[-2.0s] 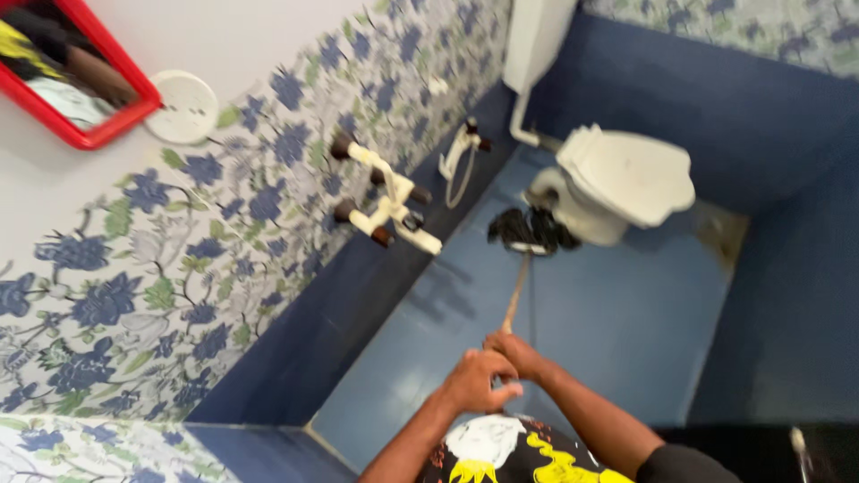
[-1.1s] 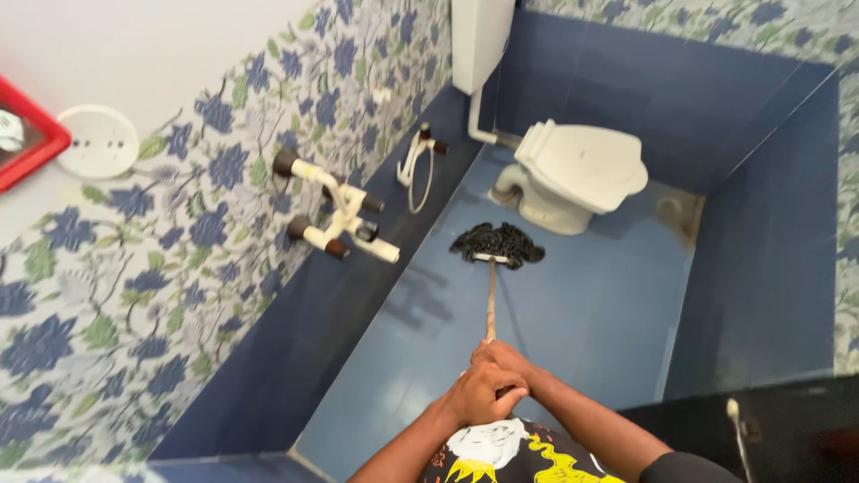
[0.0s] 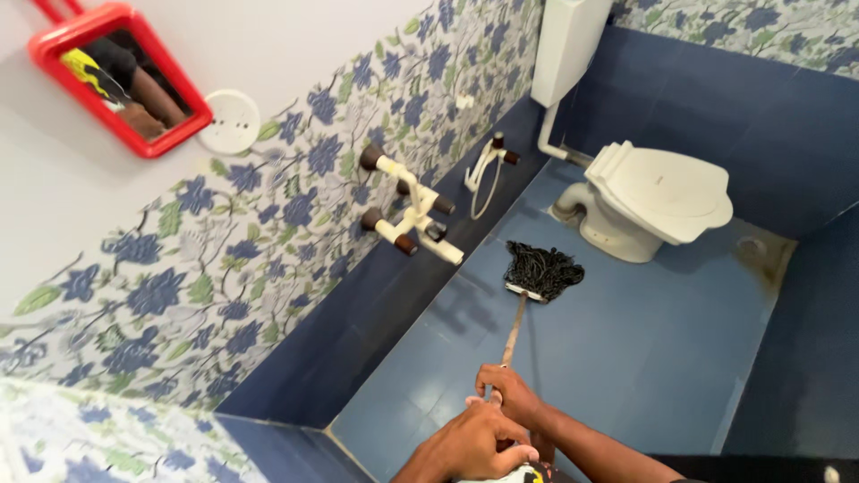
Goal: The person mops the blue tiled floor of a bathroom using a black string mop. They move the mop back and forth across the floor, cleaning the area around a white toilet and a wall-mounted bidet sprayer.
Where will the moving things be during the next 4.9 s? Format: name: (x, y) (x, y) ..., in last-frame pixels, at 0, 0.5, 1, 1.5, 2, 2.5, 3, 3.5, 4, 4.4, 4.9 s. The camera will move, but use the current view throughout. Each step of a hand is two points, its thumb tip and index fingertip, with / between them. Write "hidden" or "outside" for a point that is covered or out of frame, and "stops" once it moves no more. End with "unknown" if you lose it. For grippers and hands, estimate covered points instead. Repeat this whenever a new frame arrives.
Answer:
black string mop with wooden handle: (525, 293) (501, 280) (531, 186) (523, 207) (505, 324) (510, 303) (532, 286) (508, 331) (493, 344) (503, 312) (553, 211)
left hand: (529, 455)/(525, 455) (534, 434)/(526, 440) (554, 307)/(538, 317) (558, 358)/(537, 363) outside (473, 451)/(467, 457) (508, 378)/(500, 386) outside outside (476, 454)/(470, 459) (565, 348)/(550, 355)
right hand: (472, 401)/(487, 394) (473, 388)/(499, 383) (512, 304)/(522, 299) (503, 335)/(514, 329) (464, 470)/(470, 462) (447, 432)/(457, 419) (470, 384)/(474, 371) (463, 441)/(468, 431) (442, 472)/(448, 460) (451, 420)/(458, 418) (523, 334)/(525, 328)

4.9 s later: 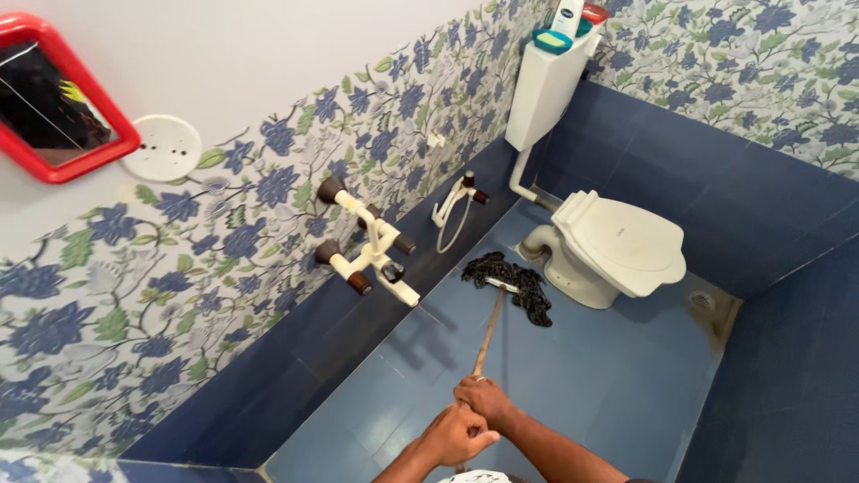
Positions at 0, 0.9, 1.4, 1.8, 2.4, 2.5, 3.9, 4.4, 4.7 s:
black string mop with wooden handle: (502, 286) (498, 380) outside (460, 359) (489, 272) (484, 278) (505, 325) (520, 314) (504, 415)
left hand: (492, 438)/(477, 443) outside outside outside (497, 437)/(497, 427) (483, 454)/(491, 447) outside (452, 457)/(457, 440) outside
right hand: (458, 409)/(462, 403) (431, 482)/(442, 478) outside outside (465, 398)/(467, 395) (454, 414)/(459, 411) (422, 476)/(423, 470) (445, 429)/(460, 434) outside

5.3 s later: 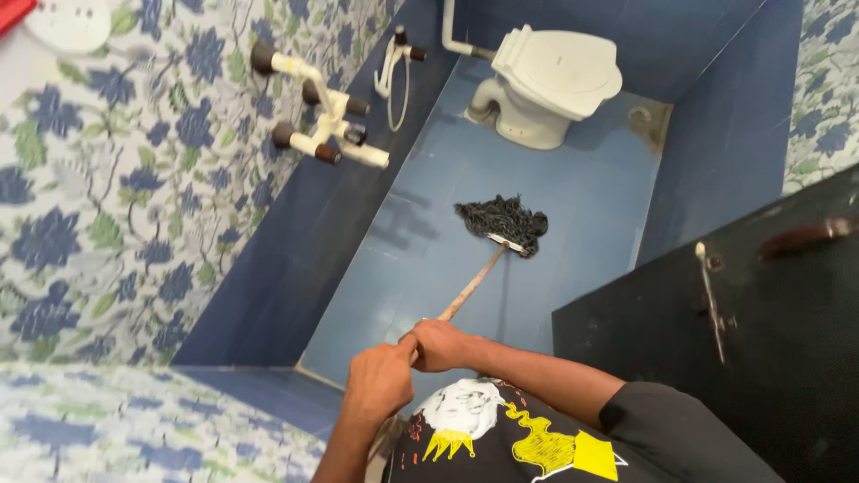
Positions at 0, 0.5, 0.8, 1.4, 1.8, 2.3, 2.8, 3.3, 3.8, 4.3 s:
black string mop with wooden handle: (505, 244) (577, 126) (577, 140) (543, 205) (576, 181) (643, 123) (609, 149) (572, 200) (613, 141) (638, 87)
left hand: (399, 369)/(409, 349) (493, 256)/(500, 240) (497, 259)/(503, 243) (433, 295)/(436, 286) (452, 274)/(457, 265) (575, 243)/(572, 233) (587, 293)/(558, 285) (555, 369)/(521, 352) (591, 277)/(564, 279) (627, 240)/(604, 241)
right hand: (412, 360)/(410, 356) (499, 248)/(501, 241) (502, 243)/(507, 241) (438, 295)/(445, 288) (449, 270)/(460, 269) (566, 226)/(570, 217) (547, 261)/(556, 261) (514, 320)/(527, 324) (547, 258)/(560, 257) (586, 211)/(603, 209)

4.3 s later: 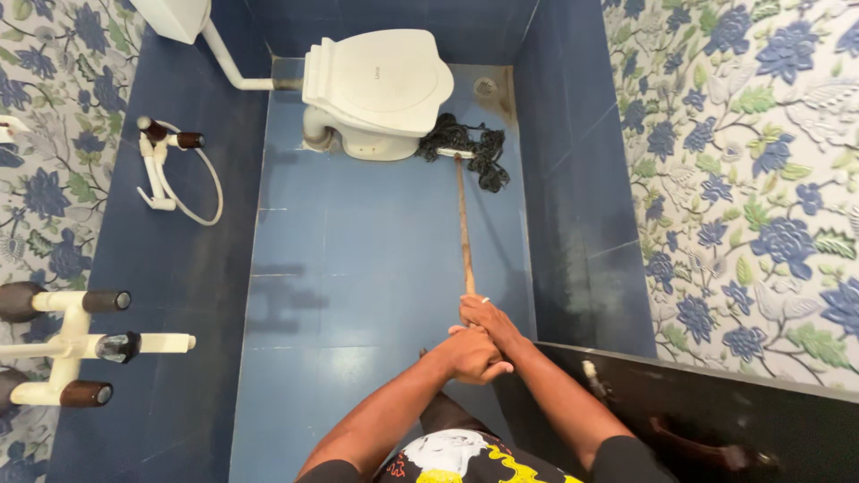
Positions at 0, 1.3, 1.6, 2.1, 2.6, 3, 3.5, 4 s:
black string mop with wooden handle: (458, 156) (411, 366) (452, 255) (481, 149) (456, 237) (417, 390) (457, 288) (504, 151)
left hand: (509, 371)/(486, 371) outside (478, 477)/(440, 476) (551, 333)/(520, 336) (527, 448)/(484, 444) outside outside (525, 305)/(500, 321)
right hand: (455, 331)/(473, 321) outside (417, 416)/(443, 411) (484, 300)/(484, 281) (459, 389)/(459, 368) outside (416, 441)/(425, 435) (486, 304)/(485, 270)

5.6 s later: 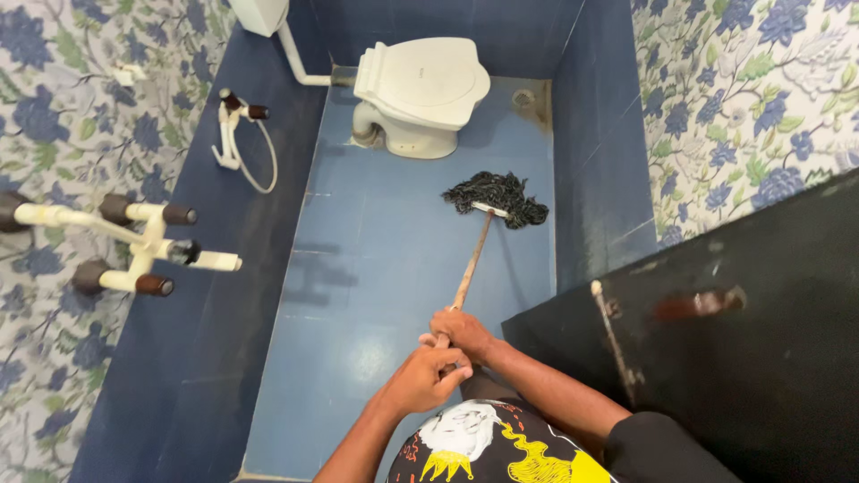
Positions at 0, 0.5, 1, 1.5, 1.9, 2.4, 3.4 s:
black string mop with wooden handle: (489, 211) (530, 121) (514, 129) (451, 267) (434, 295) (456, 163) (302, 370)
left hand: (467, 374)/(460, 375) (542, 251)/(529, 254) (527, 273)/(516, 280) (463, 479)/outside outside (491, 321)/(475, 329) outside
right hand: (429, 338)/(444, 335) (513, 264)/(515, 239) (475, 267)/(475, 246) (401, 402)/(423, 392) (401, 409)/(429, 406) (441, 287)/(456, 287) outside

